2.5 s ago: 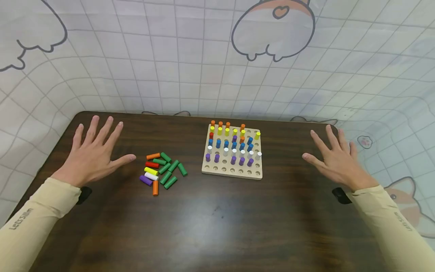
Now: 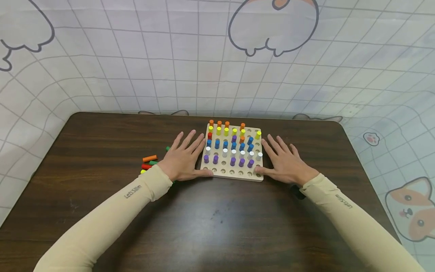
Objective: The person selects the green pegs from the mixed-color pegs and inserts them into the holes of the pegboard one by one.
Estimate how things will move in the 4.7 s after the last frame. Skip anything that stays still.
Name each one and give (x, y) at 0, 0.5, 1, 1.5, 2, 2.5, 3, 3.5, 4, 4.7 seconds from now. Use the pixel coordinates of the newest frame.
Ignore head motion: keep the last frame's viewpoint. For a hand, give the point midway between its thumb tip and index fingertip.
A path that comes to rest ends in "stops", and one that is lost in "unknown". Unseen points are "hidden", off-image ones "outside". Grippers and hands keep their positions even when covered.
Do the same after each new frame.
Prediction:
wooden pegboard with colored pegs: (232, 152) (232, 152) (230, 153) hidden hidden hidden (229, 160) (230, 164) (230, 170) (230, 179)

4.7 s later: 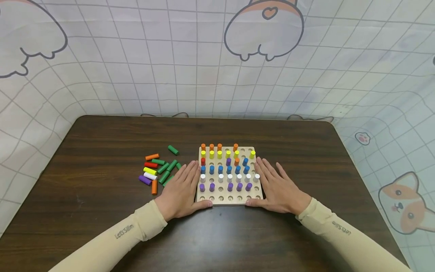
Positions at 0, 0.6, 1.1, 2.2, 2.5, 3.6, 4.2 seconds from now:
purple peg: (145, 180) (145, 180) (145, 180) (145, 180) (145, 180) hidden (141, 193)
left hand: (207, 183) (203, 184) (191, 160) (175, 137) (174, 143) (176, 147) (178, 149)

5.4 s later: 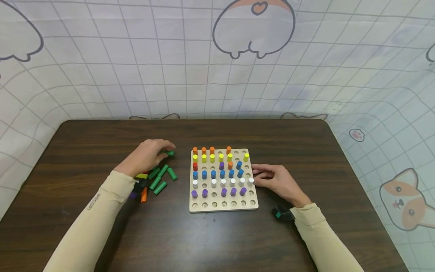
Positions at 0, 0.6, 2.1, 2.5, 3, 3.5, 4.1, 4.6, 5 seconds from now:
green peg: (169, 153) (172, 156) (183, 164) (188, 168) (199, 172) (212, 175) (227, 179) (238, 183) (246, 186)
left hand: (172, 152) (173, 154) (185, 164) (190, 169) (200, 173) (213, 176) (226, 179) (237, 184) (246, 186)

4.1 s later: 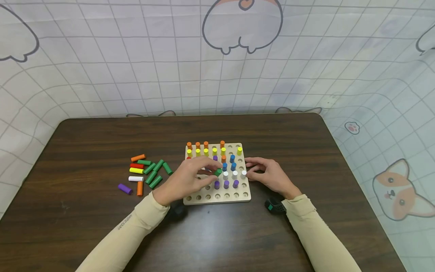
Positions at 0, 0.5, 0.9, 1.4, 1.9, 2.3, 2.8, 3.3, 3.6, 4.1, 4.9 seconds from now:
green peg: (218, 172) (229, 176) (237, 179) (248, 184) (249, 187) (249, 190) (249, 191) stops
left hand: (218, 173) (228, 177) (237, 179) (246, 183) (248, 187) (249, 189) (249, 190) (248, 189) (248, 189) stops

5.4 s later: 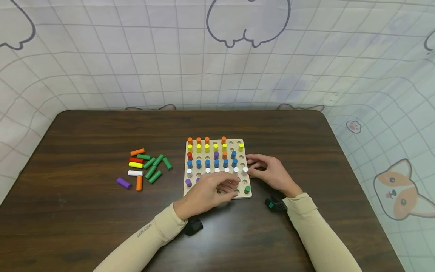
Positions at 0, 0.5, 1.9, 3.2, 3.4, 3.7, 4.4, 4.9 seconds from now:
left hand: (237, 186) (220, 179) (183, 159) (175, 158) stops

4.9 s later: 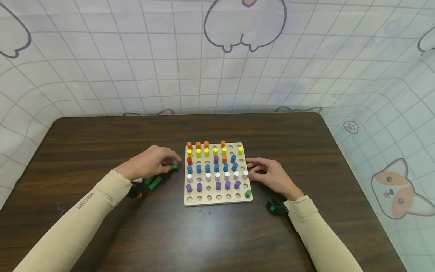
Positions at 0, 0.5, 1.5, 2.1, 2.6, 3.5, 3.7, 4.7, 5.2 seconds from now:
green peg: (173, 167) (177, 166) (183, 172) (192, 175) (204, 180) (218, 184) (221, 186) (235, 194) (238, 194)
left hand: (177, 164) (179, 165) (184, 172) (193, 175) (204, 180) (219, 184) (222, 186) (235, 193) (239, 193)

